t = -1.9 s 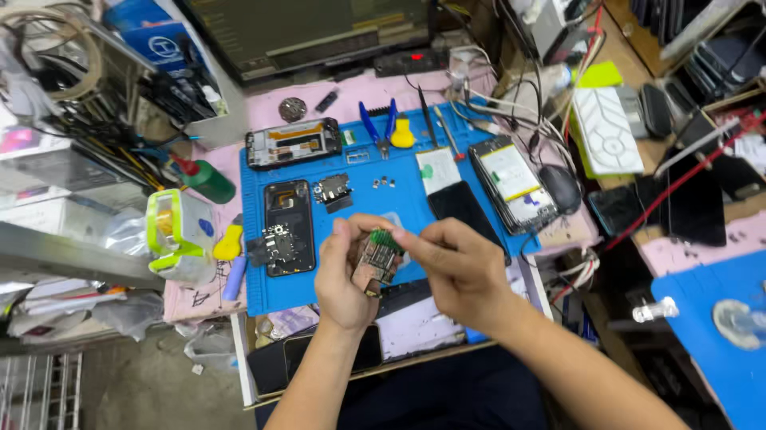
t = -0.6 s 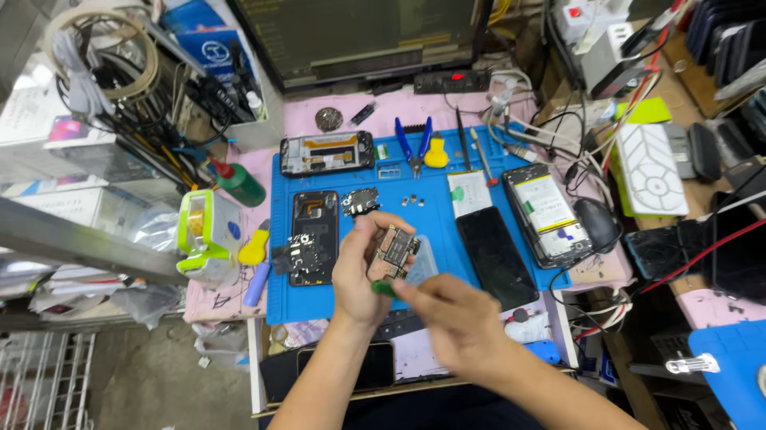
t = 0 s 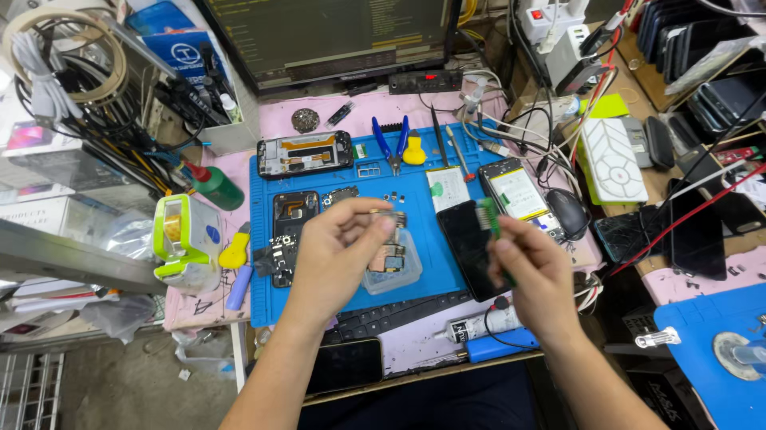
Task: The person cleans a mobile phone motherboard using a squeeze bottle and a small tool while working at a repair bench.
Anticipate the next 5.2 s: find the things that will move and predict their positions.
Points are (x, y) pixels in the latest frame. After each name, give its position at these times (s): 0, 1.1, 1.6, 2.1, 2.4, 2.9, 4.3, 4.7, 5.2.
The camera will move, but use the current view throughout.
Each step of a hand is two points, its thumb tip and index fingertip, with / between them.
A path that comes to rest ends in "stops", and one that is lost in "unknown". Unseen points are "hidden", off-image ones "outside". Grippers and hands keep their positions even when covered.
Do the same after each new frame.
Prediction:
phone motherboard: (387, 245) (372, 253) (368, 256) (367, 271) (362, 263) (367, 263) (374, 284) (377, 285) (369, 269)
small green brush: (494, 239) (409, 274) (395, 276) (392, 261) (440, 244) (433, 268) (403, 270) (398, 279) (399, 269)
left hand: (392, 226)/(394, 213) (373, 266)/(370, 242) (365, 262)/(357, 239) (370, 273)/(361, 245) (359, 275)/(350, 250) (371, 292)/(362, 249) (365, 301)/(375, 269) (372, 300)/(382, 267) (348, 290)/(358, 260)
right hand: (503, 246)/(495, 222) (414, 276)/(409, 264) (395, 274)/(393, 267) (393, 268)/(392, 260) (442, 256)/(442, 242) (433, 277)/(432, 258) (431, 271)/(400, 267) (435, 272)/(402, 268) (448, 282)/(413, 272)

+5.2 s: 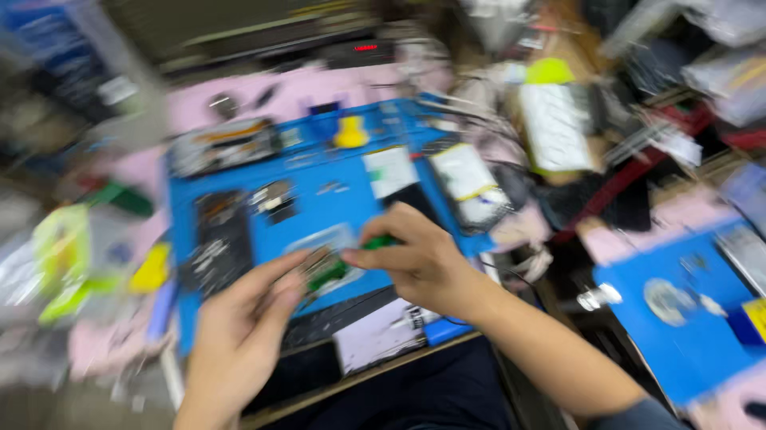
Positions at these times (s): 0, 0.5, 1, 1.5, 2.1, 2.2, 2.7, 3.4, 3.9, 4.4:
phone motherboard: (317, 263) (321, 240) (326, 241) (330, 247) (340, 254) (322, 258) (325, 265) (342, 276) (315, 264) (339, 265)
small green brush: (349, 259) (346, 272) (352, 279) (362, 290) (356, 267) (385, 249) (414, 242) (372, 273) (410, 239) (390, 300)
left hand: (296, 290)/(305, 255) (306, 264)/(307, 234) (304, 265)/(305, 233) (310, 268)/(313, 239) (327, 278)/(326, 247) (309, 271)/(304, 239) (314, 290)/(308, 249) (325, 284)/(331, 257) (303, 275)/(310, 251) (324, 267)/(325, 250)
right hand: (403, 266)/(363, 261) (372, 293)/(346, 267) (374, 301)/(356, 270) (373, 302)/(366, 294) (374, 280)/(370, 289) (399, 267)/(392, 277) (425, 256)/(414, 271) (382, 269)/(391, 257) (409, 212)/(418, 219) (373, 284)/(351, 220)

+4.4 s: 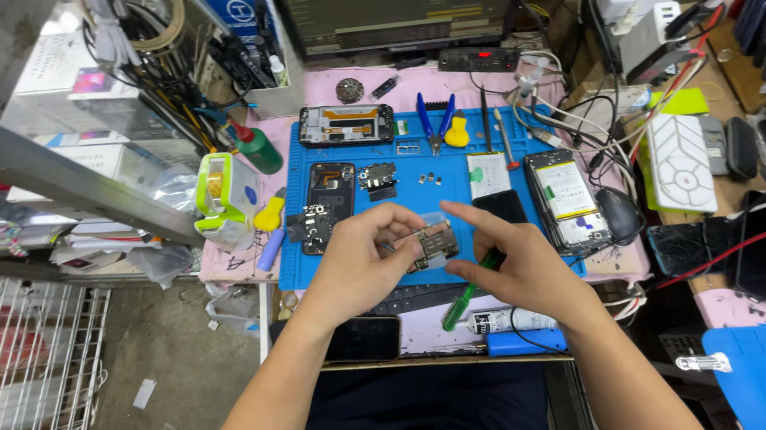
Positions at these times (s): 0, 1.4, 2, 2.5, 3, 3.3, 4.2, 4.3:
phone motherboard: (429, 246) (425, 240) (422, 244) (427, 241) (430, 238) (432, 236) stops
small green brush: (469, 293) (461, 277) (458, 277) (463, 278) (464, 277) stops
green squeeze bottle with red nozzle: (257, 149) (352, 213) (370, 199) (356, 198) (361, 209) (359, 208) (338, 204) (340, 203)
left hand: (417, 243)/(419, 228) (355, 244)/(368, 182) (381, 231)/(407, 194) (367, 227)/(392, 193) (373, 240)/(398, 211) (369, 240)/(394, 211) (347, 225)/(371, 193) (342, 225)/(370, 193)
right hand: (456, 273)/(448, 206) (446, 263)/(437, 214) (443, 266)/(435, 218) (450, 264)/(444, 218) (451, 261)/(449, 216) stops

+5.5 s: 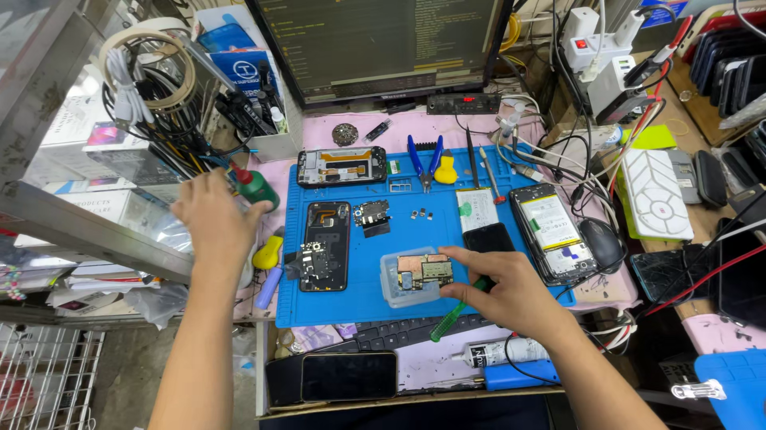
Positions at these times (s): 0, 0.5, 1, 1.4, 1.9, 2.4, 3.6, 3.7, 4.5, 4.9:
phone motherboard: (424, 271) (410, 254) (428, 257) (427, 273) (401, 260) (384, 250) (396, 263) (379, 255) (376, 257) (385, 259)
small green brush: (458, 309) (426, 306) (444, 305) (451, 314) (464, 287) (427, 277) (421, 267) (421, 284) (444, 245) (460, 284)
left hand: (269, 205)/(224, 172) (386, 268)/(381, 260) (418, 324)/(380, 256) (381, 293)/(369, 215) (401, 256)/(413, 225) (389, 251)/(379, 213) (391, 263)/(384, 228) (383, 254)/(377, 219) (375, 259)/(369, 223) (381, 261)/(379, 229)
right hand: (445, 293)/(439, 247) (418, 288)/(434, 248) (440, 282)/(451, 249) (444, 293)/(442, 248) (460, 264)/(456, 224) (437, 298)/(434, 270) (431, 301)/(426, 272) (431, 311)/(428, 280) (457, 276)/(452, 244) (468, 294)/(464, 278)

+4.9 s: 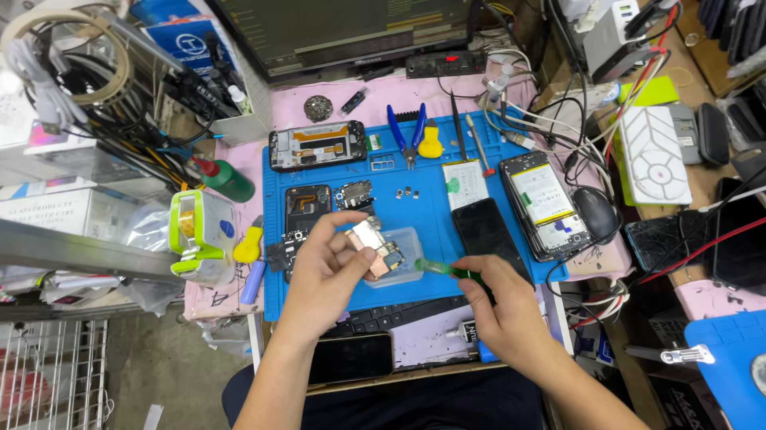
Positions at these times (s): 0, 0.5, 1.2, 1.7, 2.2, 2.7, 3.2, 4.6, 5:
phone motherboard: (375, 248) (390, 259) (386, 257) (389, 260) (388, 262) (390, 260) (391, 272) (384, 271) (403, 280)
small green brush: (455, 271) (434, 267) (428, 251) (439, 246) (474, 235) (470, 270) (465, 265) (474, 235) (470, 262)
left hand: (371, 252)/(367, 217) (383, 272)/(389, 230) (385, 259)/(398, 235) (383, 258)/(398, 237) (380, 255)/(389, 236) (385, 271)/(387, 234) (388, 278)/(394, 256) (380, 277)/(383, 257) (382, 298)/(399, 259)
right hand: (464, 281)/(460, 264) (440, 274)/(446, 249) (443, 243)/(450, 237) (448, 243)/(454, 239) (477, 236)/(492, 225) (471, 274)/(469, 263) (465, 275)/(462, 263) (480, 242)/(484, 232) (446, 299)/(437, 250)

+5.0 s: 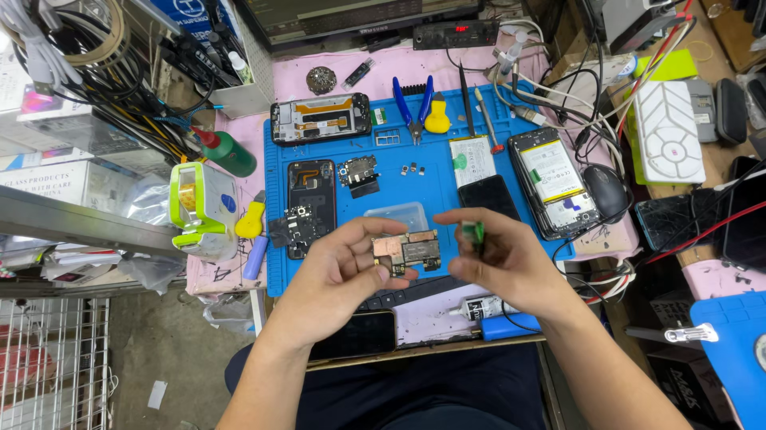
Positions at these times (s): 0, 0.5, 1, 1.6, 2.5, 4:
phone motherboard: (407, 253) (416, 261) (415, 236) (407, 245) (398, 252) (374, 221)
small green brush: (475, 236) (490, 275) (456, 301) (430, 254) (439, 233) (409, 283)
left hand: (386, 271)/(404, 231) (391, 290)/(413, 237) (425, 257)/(416, 229) (410, 262)/(411, 230) (401, 267)/(409, 241) (385, 241)/(378, 229)
right hand: (450, 273)/(442, 224) (447, 289)/(441, 237) (417, 278)/(443, 241) (442, 262)/(444, 255) (453, 243)/(456, 242) (413, 285)/(423, 285)

